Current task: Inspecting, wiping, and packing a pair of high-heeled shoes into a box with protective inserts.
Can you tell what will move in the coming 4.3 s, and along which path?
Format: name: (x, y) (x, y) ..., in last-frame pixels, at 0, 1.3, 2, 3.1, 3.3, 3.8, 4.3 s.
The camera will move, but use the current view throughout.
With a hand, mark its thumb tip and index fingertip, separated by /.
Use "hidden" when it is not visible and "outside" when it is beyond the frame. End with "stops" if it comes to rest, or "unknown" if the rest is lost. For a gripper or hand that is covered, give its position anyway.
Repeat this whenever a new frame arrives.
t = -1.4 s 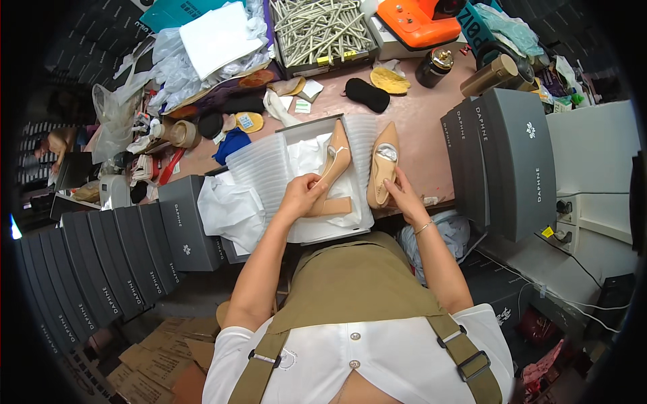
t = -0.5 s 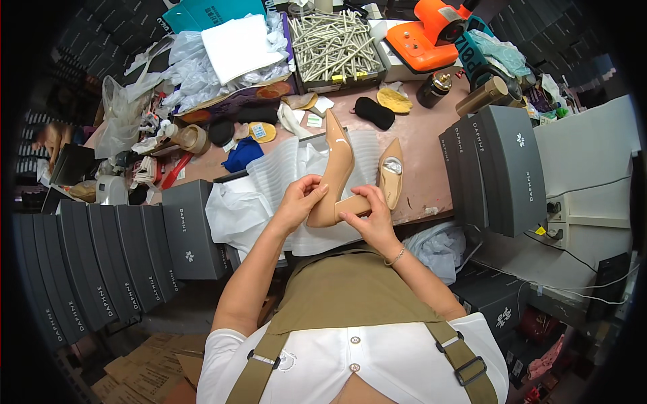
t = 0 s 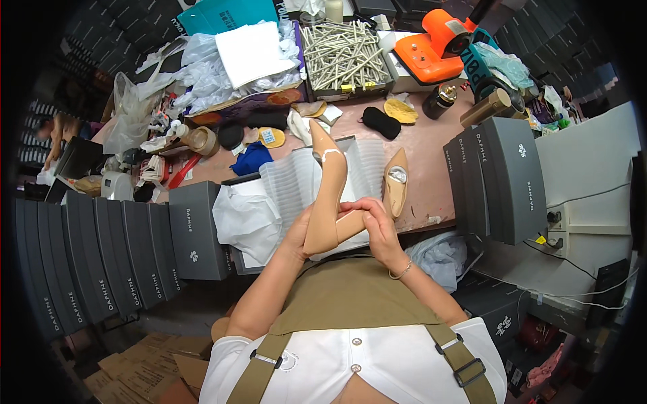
beige high-heeled shoe: (330, 192) (313, 227) (295, 207) (289, 210) (284, 216) (290, 208) (306, 207)
beige high-heeled shoe: (395, 182) (366, 221) (348, 197) (337, 212) (333, 221) (334, 211) (401, 184)
left hand: (316, 192)/(342, 197) (301, 244)/(319, 245) (279, 231)/(285, 207) (282, 257)/(266, 222) (278, 253)/(267, 222) (297, 243)/(273, 219) (304, 233)/(286, 213)
right hand: (367, 213)/(358, 198) (391, 228)/(362, 222) (374, 218)/(367, 188) (354, 254)/(371, 204) (349, 257)/(365, 214) (351, 246)/(364, 204) (418, 177)/(424, 165)

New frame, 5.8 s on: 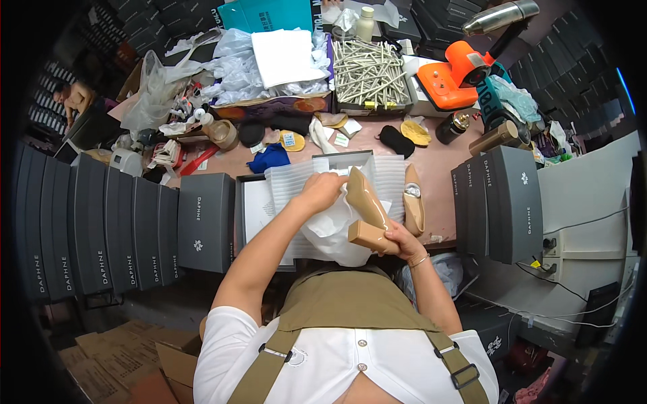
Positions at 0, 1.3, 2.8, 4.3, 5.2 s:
beige high-heeled shoe: (368, 209) (369, 230) (422, 200) hidden hidden
beige high-heeled shoe: (412, 200) (412, 200) hidden (371, 225) (390, 222)
white dust bag: (334, 227) (339, 172) (424, 195) hidden hidden
white dust bag: (356, 176) (356, 176) (356, 176) (344, 161) (378, 181)
ribbed white foam sheet: (303, 202) (303, 202) (303, 202) (303, 202) (335, 206)
left hand: (340, 195)/(343, 178) (330, 231)/(340, 210) (370, 240)/(372, 202) (339, 197)/(353, 177) (353, 218)/(368, 205)
right hand: (386, 233)/(373, 222) (394, 236)/(365, 218) (426, 211)/(420, 199) (408, 236)/(388, 235) (413, 226)/(398, 210)

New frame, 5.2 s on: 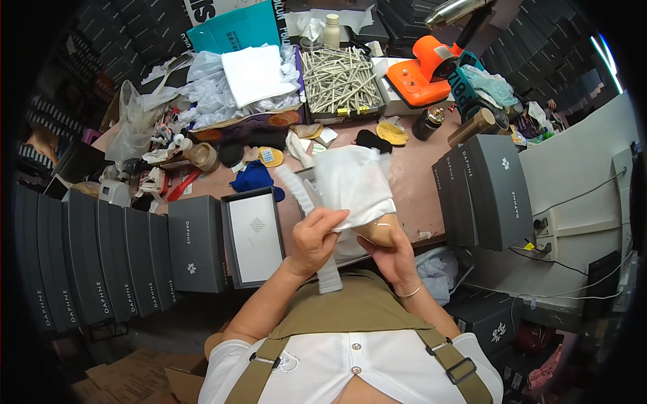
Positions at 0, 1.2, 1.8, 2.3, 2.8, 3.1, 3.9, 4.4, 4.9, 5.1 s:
beige high-heeled shoe: (374, 225) hidden hidden hidden (371, 197) (305, 224) (318, 214) hidden hidden hidden
white dust bag: (354, 187) (407, 195) (407, 195) (405, 201) (363, 188) (302, 222) (314, 213) hidden hidden hidden
gray shoebox base: (339, 224) (334, 215) (311, 221) (314, 220) (306, 211) (306, 211) (306, 211) (306, 211) (310, 227) (334, 211)
gray Daphne shoebox lid: (254, 237) (254, 237) (254, 237) (254, 237) (254, 237) (254, 237) (252, 239) (331, 189) (309, 219) (333, 205)
ribbed white foam sheet: (311, 217) (348, 202) (336, 210) (338, 208) (310, 208) (310, 208) (344, 206) (281, 205) hidden hidden
left hand: (333, 226)/(345, 212) (343, 238)/(332, 234) (346, 248)/(323, 216) (343, 235)/(333, 214) (338, 207)/(371, 212) (271, 264)/(255, 224) (290, 258)/(278, 252) (314, 239)/(322, 226) (296, 247)/(296, 245) (319, 245)/(316, 232)
right hand: (395, 226)/(378, 212) (367, 205)/(372, 185) (384, 201)/(382, 187) (422, 212)/(421, 198) (369, 262)/(351, 258) (365, 246)/(348, 227) (378, 223)/(380, 216) (367, 183)/(350, 190) (325, 209)/(328, 206) (363, 214)/(364, 189)

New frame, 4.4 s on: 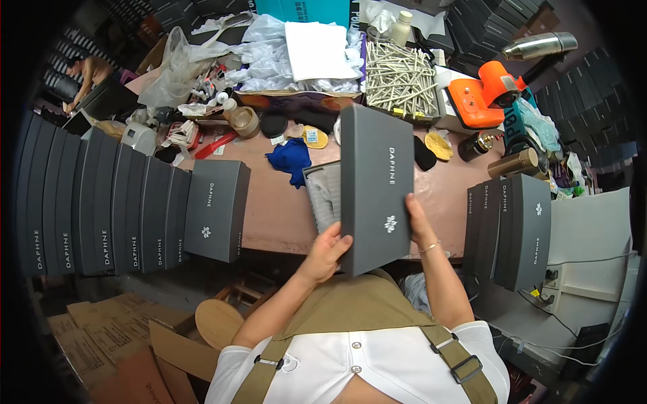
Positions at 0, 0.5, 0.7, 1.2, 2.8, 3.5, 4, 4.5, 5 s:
gray shoebox base: (326, 197) (340, 217) (371, 211) (538, 232) stops
gray Daphne shoebox lid: (377, 189) (339, 209) (371, 204) (555, 231) (560, 234) stops
gray shoebox base: (204, 212) (204, 212) (204, 212) (204, 212) (330, 202) (324, 208) (341, 217) (342, 214) (346, 213)
gray Daphne shoebox lid: (215, 210) (215, 210) (215, 210) (215, 210) (331, 202) (327, 203) (344, 211) (257, 204) (248, 206)
ribbed white foam sheet: hidden hidden hidden hidden hidden hidden hidden (342, 202) (300, 211)
blue cloth: (290, 159) (290, 159) (290, 159) (290, 159) (283, 147) (244, 138) (262, 146) stops
left hand: (350, 235)/(360, 224) (321, 234)/(319, 231) (347, 239)/(345, 225) (363, 239)/(355, 211) (287, 147)/(279, 133) (231, 130)/(237, 132) (305, 219)/(311, 224) (238, 202)/(232, 189) (363, 285)/(374, 269)
right hand: (410, 192)/(390, 193) (360, 204)/(361, 201) (399, 221)/(405, 196) (571, 233)/(580, 223) (329, 243)/(362, 227) (336, 241)/(361, 220) (377, 224)/(371, 232) (324, 246)/(330, 226) (267, 260)/(256, 247)

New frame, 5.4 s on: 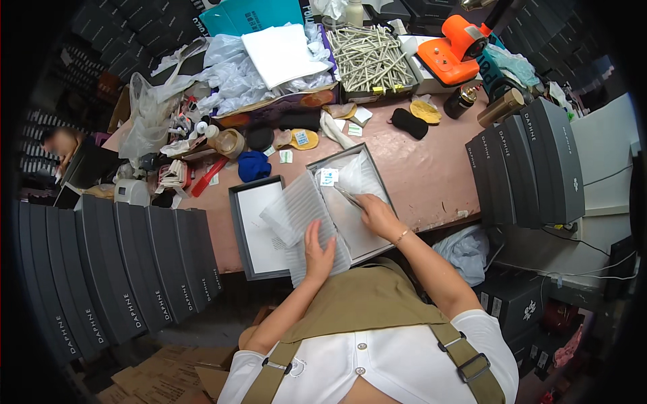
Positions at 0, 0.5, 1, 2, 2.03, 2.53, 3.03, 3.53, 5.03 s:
gray shoebox base: (352, 204) (352, 204) (352, 204) (352, 204) (352, 204) (352, 204) (352, 202) (339, 206) (330, 211)
ribbed white foam sheet: (306, 217) (300, 214) (308, 215) (370, 189) (369, 190) (345, 197) (372, 192) (334, 209) (303, 186)
white dust bag: (354, 220) (345, 214) (415, 197) (411, 179) stops
beige high-heeled shoe: (354, 220) (345, 213) (418, 199) hidden hidden hidden hidden (415, 182) (415, 182)
white dust bag: hidden hidden hidden (347, 201) (347, 201) (347, 201) (347, 201) (347, 201) (290, 216)
beige high-heeled shoe: hidden hidden hidden (350, 200) (350, 200) (350, 200) (350, 200) (350, 200) (300, 219)
left hand: (334, 239)/(321, 221) (328, 228)/(316, 202) (333, 192)/(327, 170) (337, 228)/(323, 210) (331, 225)/(315, 210) (334, 220)/(312, 199) (324, 212)/(320, 205) (316, 218)/(312, 207) (274, 208)/(294, 198)
right hand: (364, 209)/(360, 197) (353, 230)/(354, 211) (434, 219)/(425, 200) (431, 189)/(425, 189) (433, 191)/(427, 190) (399, 261)/(392, 258) (376, 190)/(385, 171) (363, 180)/(367, 178) (340, 237)/(333, 224)

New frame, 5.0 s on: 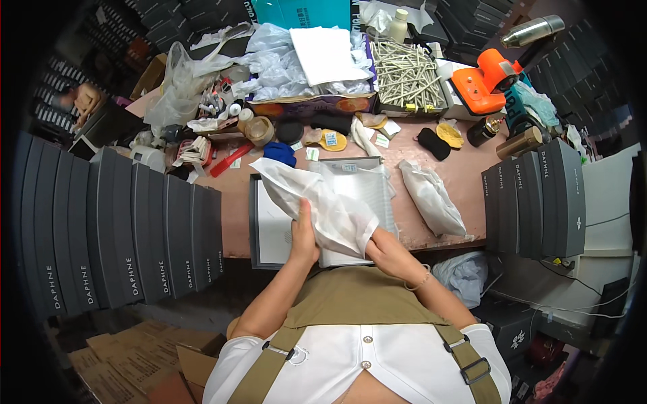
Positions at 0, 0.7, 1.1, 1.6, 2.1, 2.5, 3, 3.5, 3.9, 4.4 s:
white dust bag: (432, 199) (432, 199) (432, 199) (432, 199) (432, 193) (377, 197) (340, 217) (320, 247) (311, 219) (351, 226)
beige high-heeled shoe: (432, 199) (432, 199) (432, 199) (432, 199) (426, 194) (369, 196) (344, 207) (344, 201) (401, 196) (437, 193)
white dust bag: (321, 207) (330, 162) (371, 223) (390, 200) stops
beige high-heeled shoe: (329, 212) (408, 193) (420, 195) (368, 206) (363, 194) (364, 210) (365, 234) stops
shoe support stick: hidden (408, 197) (418, 203) (367, 213) (465, 209) (453, 210) (426, 212) (411, 201) (451, 213) (493, 206)
left hand: (300, 199)/(318, 194) (237, 167)/(249, 158) (359, 218)/(357, 205) (358, 198)/(353, 186) (377, 217)/(361, 191) (336, 202)/(335, 189) (327, 233)/(322, 212) (277, 218)/(299, 211) (236, 211)/(259, 200) (355, 251)/(353, 243)
right hand: (360, 237)/(355, 224) (430, 206)/(438, 190) (453, 207)/(462, 189) (364, 221)/(369, 221) (433, 215)/(437, 201) (379, 206)/(372, 198) (370, 212)/(369, 184) (386, 213)/(386, 193) (435, 199)/(432, 194) (472, 194)/(474, 188)

